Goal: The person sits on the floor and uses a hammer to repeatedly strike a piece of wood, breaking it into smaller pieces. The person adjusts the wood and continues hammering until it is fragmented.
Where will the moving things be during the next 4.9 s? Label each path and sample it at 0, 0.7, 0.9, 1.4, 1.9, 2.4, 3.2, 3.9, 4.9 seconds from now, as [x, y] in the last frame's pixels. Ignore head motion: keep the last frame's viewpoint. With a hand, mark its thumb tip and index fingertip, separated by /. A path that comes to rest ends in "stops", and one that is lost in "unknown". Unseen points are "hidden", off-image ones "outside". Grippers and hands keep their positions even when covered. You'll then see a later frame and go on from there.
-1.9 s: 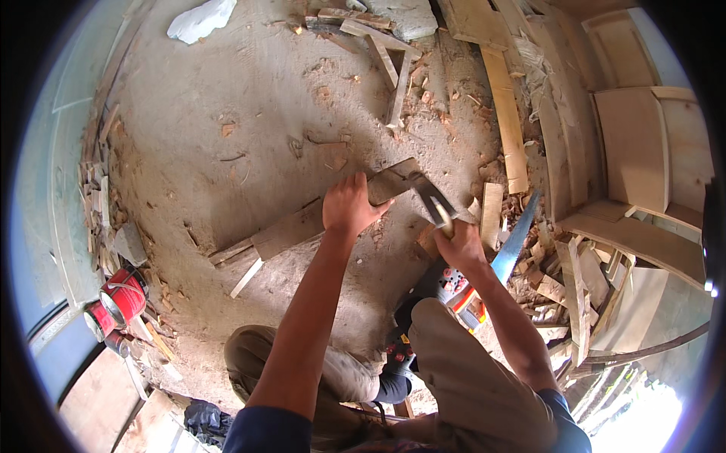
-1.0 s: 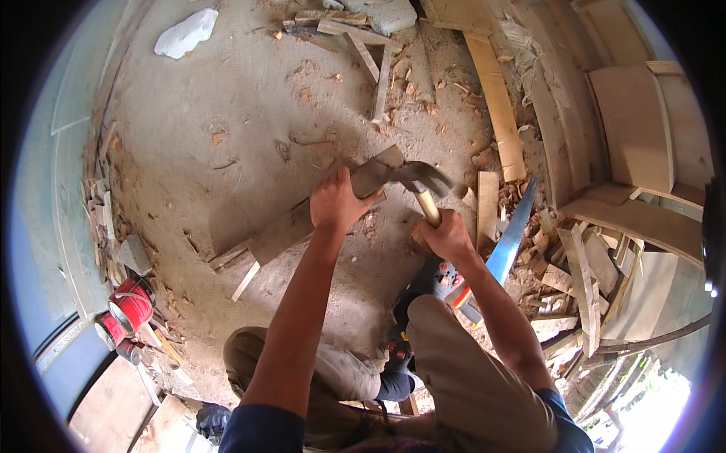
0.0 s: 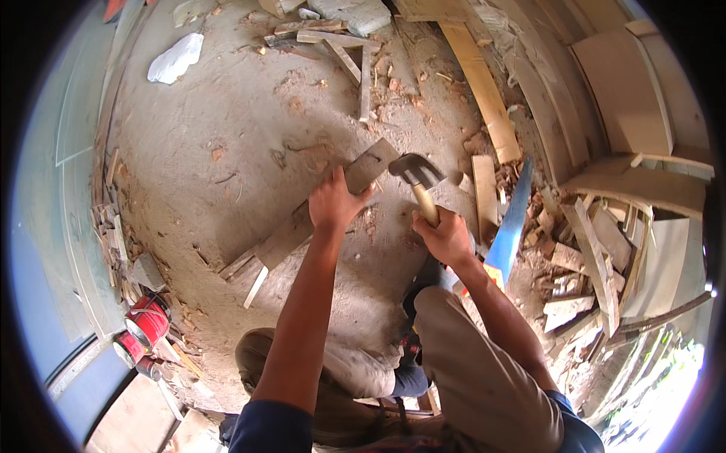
claw hammer with wooden handle: [425, 203] [521, 290] [549, 394] [511, 418] outside outside [479, 433] [531, 428] [527, 429]
wooden plank with a dark side: [326, 205] [305, 243] [358, 260] [353, 242] [328, 249] hidden hidden hidden hidden
hand saw with orange handle: [507, 232] [507, 232] [507, 232] [507, 232] [507, 232] [507, 232] [486, 224] [510, 291] [512, 289]
pale square plywood piece: hidden hidden hidden hidden hidden [568, 332] [568, 332] [568, 332] [586, 313]
left hand: [371, 188]/[338, 170] [267, 204]/[308, 181] [310, 223]/[347, 203] [322, 196]/[331, 196] [329, 234]/[316, 225] outside/[454, 403] [540, 406]/[527, 388] [575, 400]/[566, 389] [557, 405]/[545, 396]
right hand: [417, 217]/[427, 224] [498, 318]/[499, 320] [544, 417]/[522, 384] [496, 446]/[495, 422] outside outside [456, 284]/[469, 267] [497, 328]/[511, 323] [580, 310]/[572, 309]

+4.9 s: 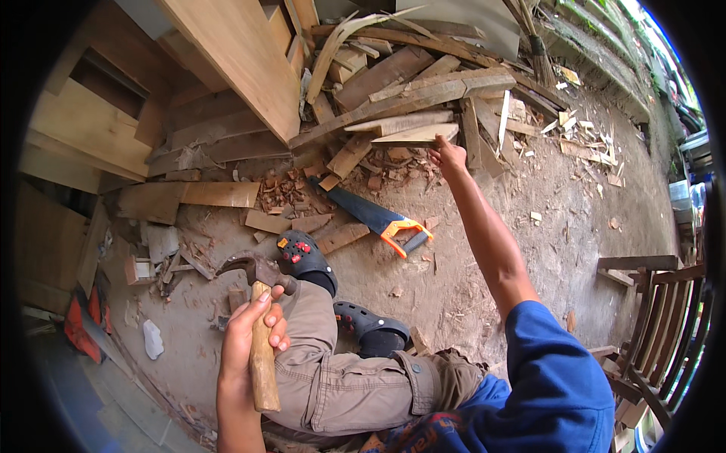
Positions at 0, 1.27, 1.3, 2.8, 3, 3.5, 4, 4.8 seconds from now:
claw hammer with wooden handle: [262, 328] [238, 354] [238, 351] [277, 377] [286, 364] [284, 354] [285, 339] [182, 329]
pale square plywood piece: [417, 135] [421, 197] [424, 197] hidden hidden hidden hidden hidden
small brown wooden block: hidden hidden hidden [218, 325] [250, 336] [238, 330] stops
left hand: [261, 293]/[282, 291] [226, 316]/[244, 307] [225, 313]/[244, 304] [263, 366]/[266, 364] [271, 354]/[268, 351] [270, 345]/[271, 341] [266, 334]/[272, 329] [248, 363]/[253, 355]
right hand: [436, 134]/[434, 143] [412, 224]/[420, 218] [406, 227]/[412, 220] [237, 285]/[230, 284] [264, 308]/[258, 305] [255, 309]/[242, 305] [300, 337]/[283, 322] [138, 336]/[151, 326]

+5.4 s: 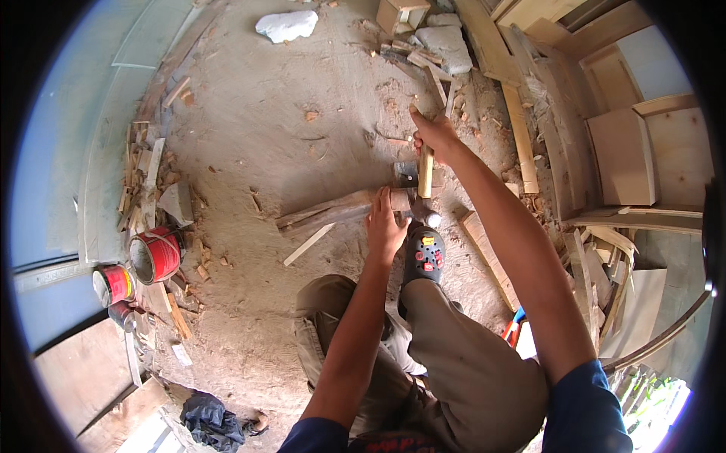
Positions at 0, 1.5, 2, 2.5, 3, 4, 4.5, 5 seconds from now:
claw hammer with wooden handle: [425, 172] [422, 166] [429, 165] [428, 175] [434, 178] [437, 190] [436, 188] [437, 159]
left hand: [407, 219]/[385, 189] [373, 195]/[367, 197] [381, 155]/[385, 163] [388, 136]/[416, 139] [418, 134]/[429, 136] [373, 199]/[369, 196] [404, 198]/[402, 195] [397, 181]/[400, 182]
right hand: [407, 109]/[417, 127] [430, 107]/[426, 125] [436, 108]/[435, 124] [438, 111]/[434, 128] [444, 114]/[439, 132] [454, 175]/[456, 188] [458, 174]/[461, 188] [442, 101]/[448, 118]

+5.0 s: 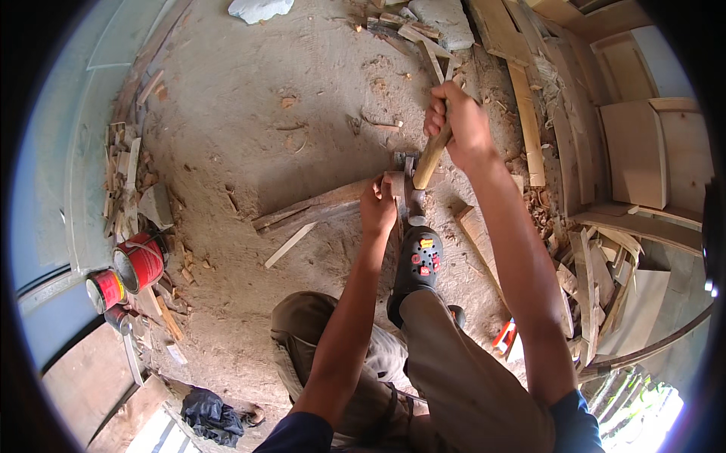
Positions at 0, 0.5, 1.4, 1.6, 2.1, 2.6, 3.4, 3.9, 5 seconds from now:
claw hammer with wooden handle: [430, 159] [442, 186] [433, 164] [444, 173] [459, 190] [464, 184] [480, 209] [473, 197] [468, 193]
small brown wooden block: [399, 183] [407, 183] [399, 189] [403, 184] [412, 186] [427, 189] stops
left hand: [385, 175]/[389, 176] [391, 175]/[387, 180] [394, 202]/[387, 179] [394, 200]/[389, 178] [401, 204]/[396, 180] [464, 160]/[476, 180] [486, 200]/[484, 213] [473, 178]/[484, 201] [461, 187]/[467, 197]
right hand: [437, 87]/[444, 108] [457, 136]/[462, 170] [419, 88]/[436, 117] [449, 107]/[459, 138] [492, 150]/[492, 177] [510, 153]/[507, 178] [529, 202]/[525, 224] [517, 178]/[514, 197] [500, 175]/[492, 195]

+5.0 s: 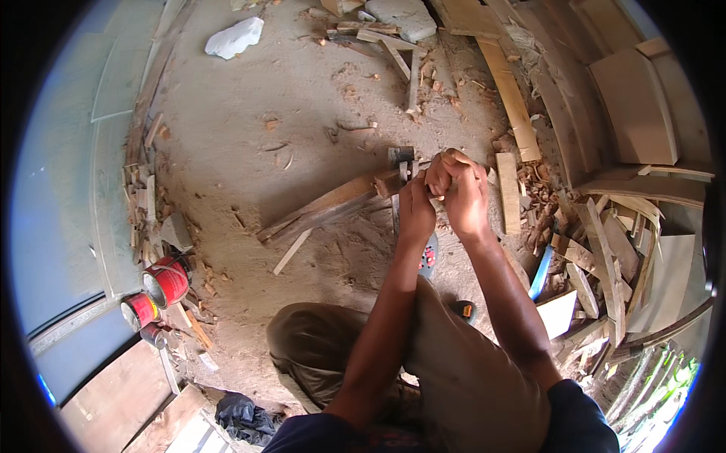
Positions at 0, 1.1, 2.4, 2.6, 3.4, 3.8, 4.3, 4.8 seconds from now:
claw hammer with wooden handle: [425, 183] [420, 163] [421, 163] [427, 157] [418, 171] [418, 179] [406, 186] [414, 204]
right hand: [448, 160]/[443, 181] [424, 105]/[423, 113] [435, 119]/[434, 104] [444, 119]/[444, 103] [432, 127]/[422, 134] [403, 112]/[406, 156] [410, 137]/[410, 166] [424, 172]/[430, 202]

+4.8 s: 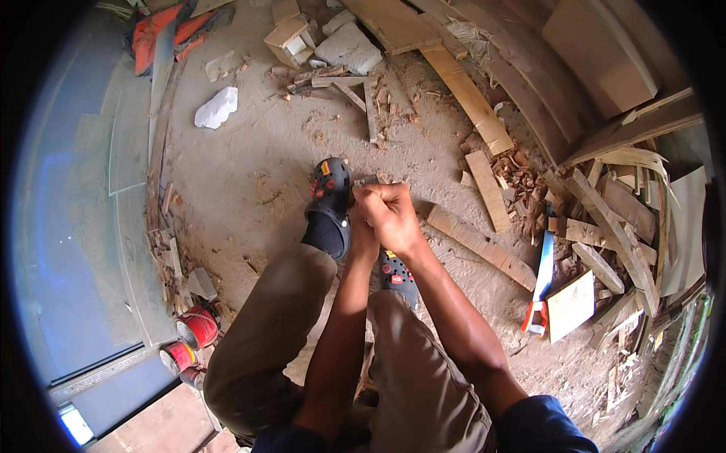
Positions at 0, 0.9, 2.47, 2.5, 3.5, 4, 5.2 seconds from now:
claw hammer with wooden handle: [374, 221] [366, 197] [371, 210] [371, 205] [423, 214] [437, 194] [457, 200]
left hand: [365, 198]/[371, 191] [363, 178]/[374, 178] [355, 166]/[364, 163] [351, 161]/[364, 159] [417, 193]/[426, 209] [436, 172]/[438, 172] [445, 176]/[461, 203]
right hand: [358, 191]/[374, 216] [350, 172]/[371, 189] [340, 160]/[351, 187] [341, 158]/[351, 185] [420, 184]/[423, 207] [443, 154]/[436, 179] [466, 168]/[463, 198]

